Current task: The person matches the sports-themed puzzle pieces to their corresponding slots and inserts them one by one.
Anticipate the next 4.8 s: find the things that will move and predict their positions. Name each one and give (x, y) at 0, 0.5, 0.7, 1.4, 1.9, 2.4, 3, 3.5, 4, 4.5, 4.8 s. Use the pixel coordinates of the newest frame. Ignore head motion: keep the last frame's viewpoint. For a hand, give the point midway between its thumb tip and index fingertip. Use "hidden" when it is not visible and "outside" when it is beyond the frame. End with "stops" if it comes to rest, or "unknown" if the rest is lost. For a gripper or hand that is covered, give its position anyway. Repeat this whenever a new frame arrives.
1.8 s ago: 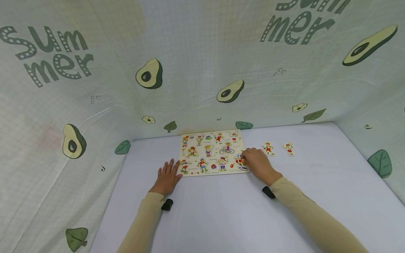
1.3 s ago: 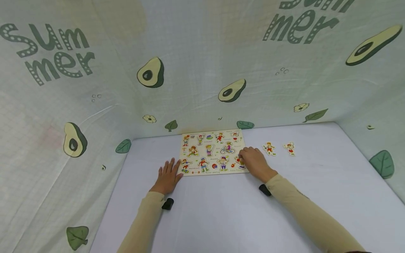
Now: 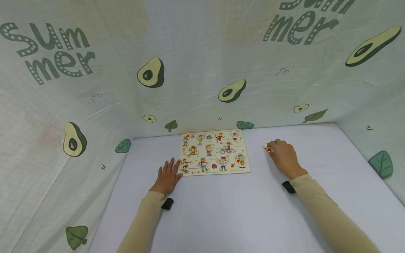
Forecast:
soccer player puzzle piece: (270, 149) (269, 149) (269, 149) (267, 149) (255, 146) (237, 141) (224, 139) (221, 137) stops
right hand: (273, 151) (275, 151) (274, 150) (272, 147) (258, 144) (238, 141) (227, 138) (223, 137) stops

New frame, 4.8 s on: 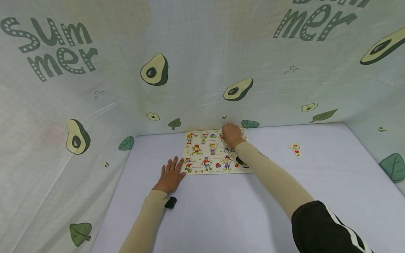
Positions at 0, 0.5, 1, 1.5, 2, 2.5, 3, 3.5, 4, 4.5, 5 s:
red and white athlete puzzle piece: (296, 149) (296, 149) (296, 149) (296, 149) (296, 149) (297, 149) (296, 149) (293, 149) (278, 147) (262, 144) (250, 142)
right hand: (226, 136) (229, 136) (254, 141) (282, 147) (302, 150) (303, 153) (302, 151) (300, 150) (283, 147) (265, 144) (253, 141)

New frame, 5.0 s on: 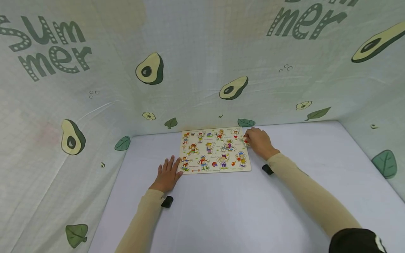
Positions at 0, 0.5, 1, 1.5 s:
red and white athlete puzzle piece: (246, 140) (239, 136) (237, 135) (236, 134)
right hand: (249, 139) (242, 136) (239, 134) (238, 134)

